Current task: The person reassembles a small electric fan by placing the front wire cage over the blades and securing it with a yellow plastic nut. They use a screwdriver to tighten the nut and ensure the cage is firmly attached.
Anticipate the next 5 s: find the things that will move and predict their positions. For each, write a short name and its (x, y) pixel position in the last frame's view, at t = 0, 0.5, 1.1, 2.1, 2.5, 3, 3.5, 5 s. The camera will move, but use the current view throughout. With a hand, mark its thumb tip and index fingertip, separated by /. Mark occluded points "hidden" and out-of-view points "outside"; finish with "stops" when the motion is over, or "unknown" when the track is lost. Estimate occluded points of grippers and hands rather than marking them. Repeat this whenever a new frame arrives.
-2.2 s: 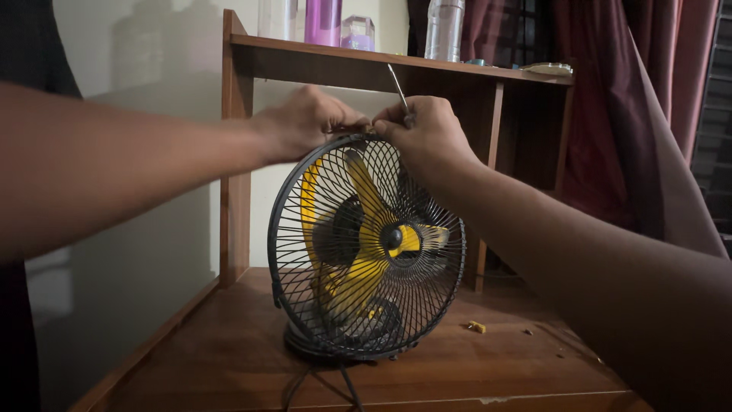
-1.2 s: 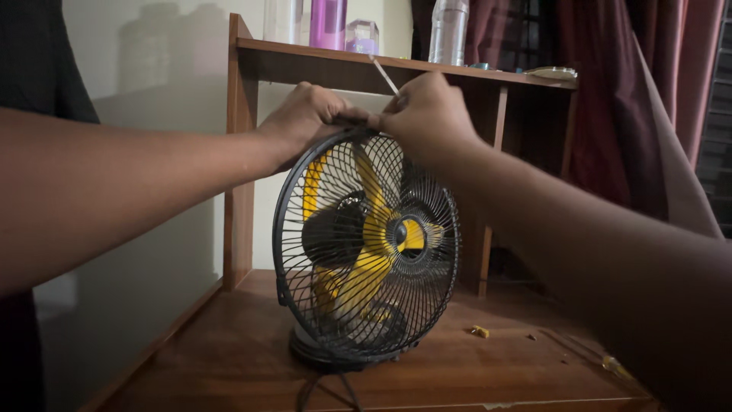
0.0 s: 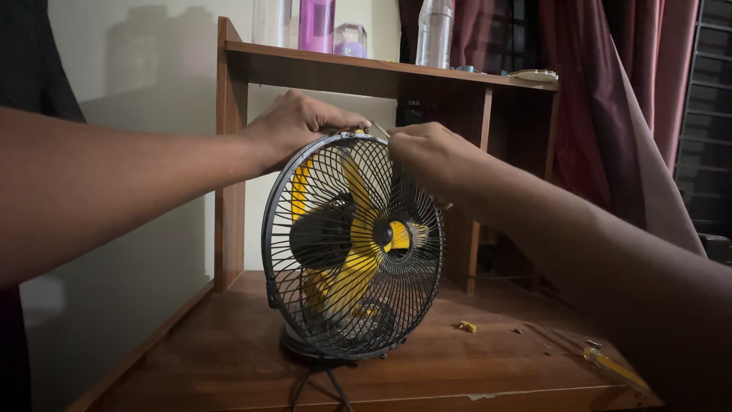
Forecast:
right hand: (385, 145)/(384, 158) (402, 147)/(384, 145) (397, 128)/(387, 128) (388, 143)/(391, 137) (383, 123)/(391, 130) (387, 141)/(389, 135) stops

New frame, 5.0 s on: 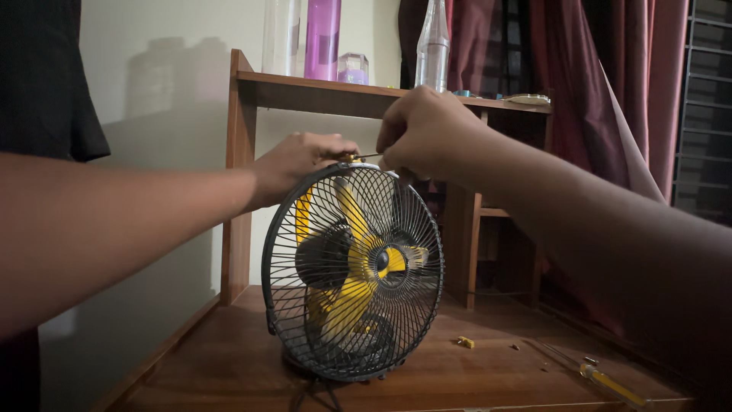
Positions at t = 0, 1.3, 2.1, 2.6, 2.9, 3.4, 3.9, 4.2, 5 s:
small screwdriver with metal shaft: (380, 154) (380, 164) (384, 160) (379, 163) (390, 163) (388, 162) (380, 166) stops
black wire-cage fan with yellow blades: (355, 270) (356, 273) (357, 275) (356, 276) (356, 276) (358, 278) (357, 281) (358, 284) (360, 287)
right hand: (388, 164)/(389, 157) (384, 161)/(390, 165) (390, 157)/(401, 161) (384, 161)/(398, 163) (381, 155)/(396, 169) (397, 175)/(394, 163) (386, 173)/(383, 176) (389, 177)/(388, 174) (396, 166)/(392, 173)

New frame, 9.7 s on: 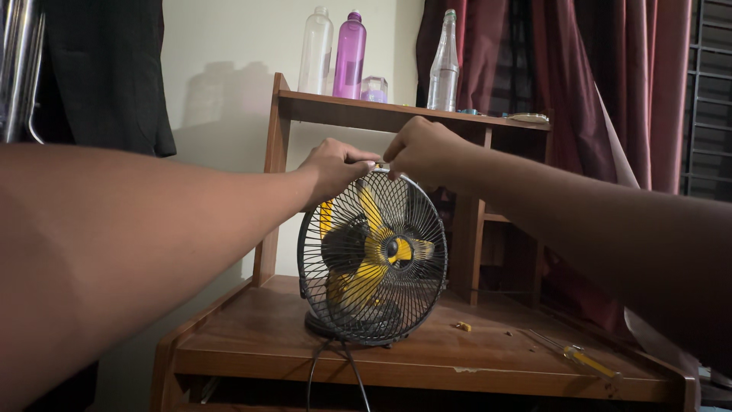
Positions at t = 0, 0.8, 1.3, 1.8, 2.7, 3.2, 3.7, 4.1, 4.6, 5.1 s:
right hand: (399, 174)/(390, 164) (401, 157)/(396, 165) (399, 170)/(392, 159) (399, 159)/(391, 164) (403, 166)/(398, 161) (401, 158)/(395, 166) (396, 168)/(392, 160) (398, 164)/(388, 166) (395, 169)/(392, 164) (391, 162)/(391, 167)

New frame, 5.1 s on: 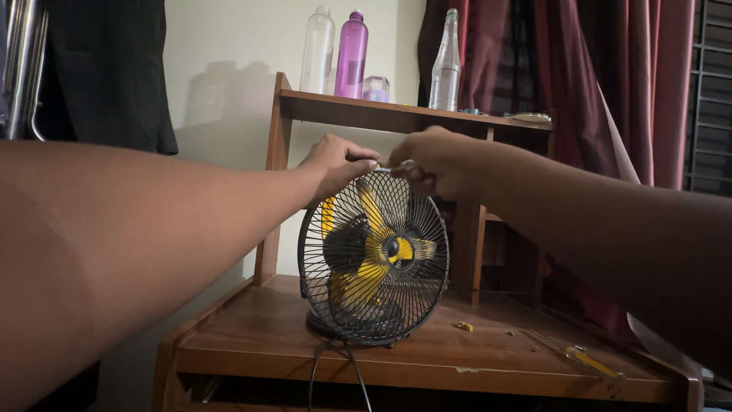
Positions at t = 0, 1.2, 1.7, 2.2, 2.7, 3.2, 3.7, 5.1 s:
small screwdriver with metal shaft: (397, 168) (383, 164) (393, 164) (381, 162) (383, 164) (388, 164) (378, 163) (388, 168)

